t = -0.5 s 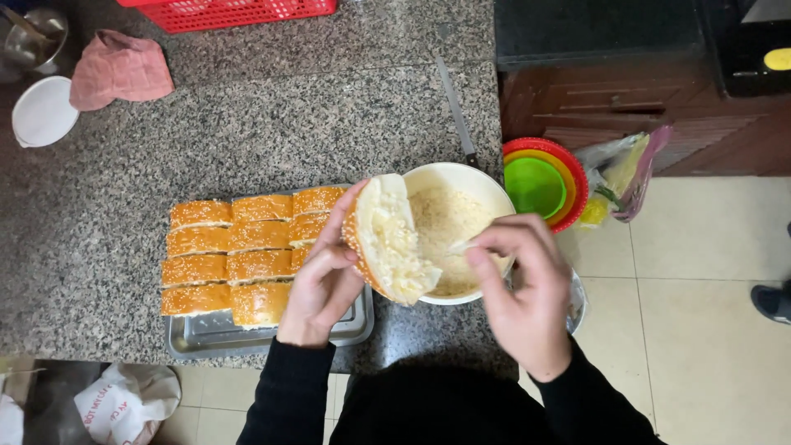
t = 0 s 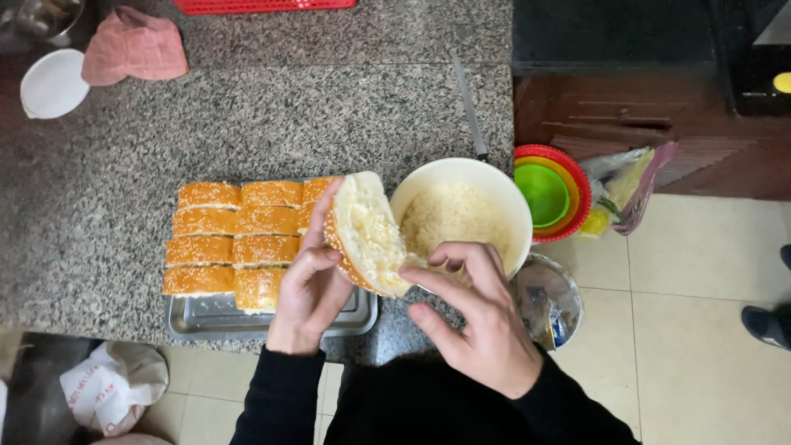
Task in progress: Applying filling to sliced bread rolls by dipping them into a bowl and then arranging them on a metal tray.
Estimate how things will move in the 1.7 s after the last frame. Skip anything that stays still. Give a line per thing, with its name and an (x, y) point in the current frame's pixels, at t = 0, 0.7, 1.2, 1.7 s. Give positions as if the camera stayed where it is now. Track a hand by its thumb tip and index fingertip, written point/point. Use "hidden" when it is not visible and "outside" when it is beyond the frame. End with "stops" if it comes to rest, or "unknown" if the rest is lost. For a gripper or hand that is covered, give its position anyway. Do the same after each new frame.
sesame bread roll slice with filling: (366, 235) (317, 308) (331, 287) (327, 283)
left hand: (338, 261)/(339, 183) (296, 332)/(283, 307) (306, 312)/(301, 291) (304, 309)/(300, 286)
right hand: (413, 306)/(406, 269) (359, 312)/(355, 304) (360, 281)/(369, 285) (357, 274)/(371, 285)

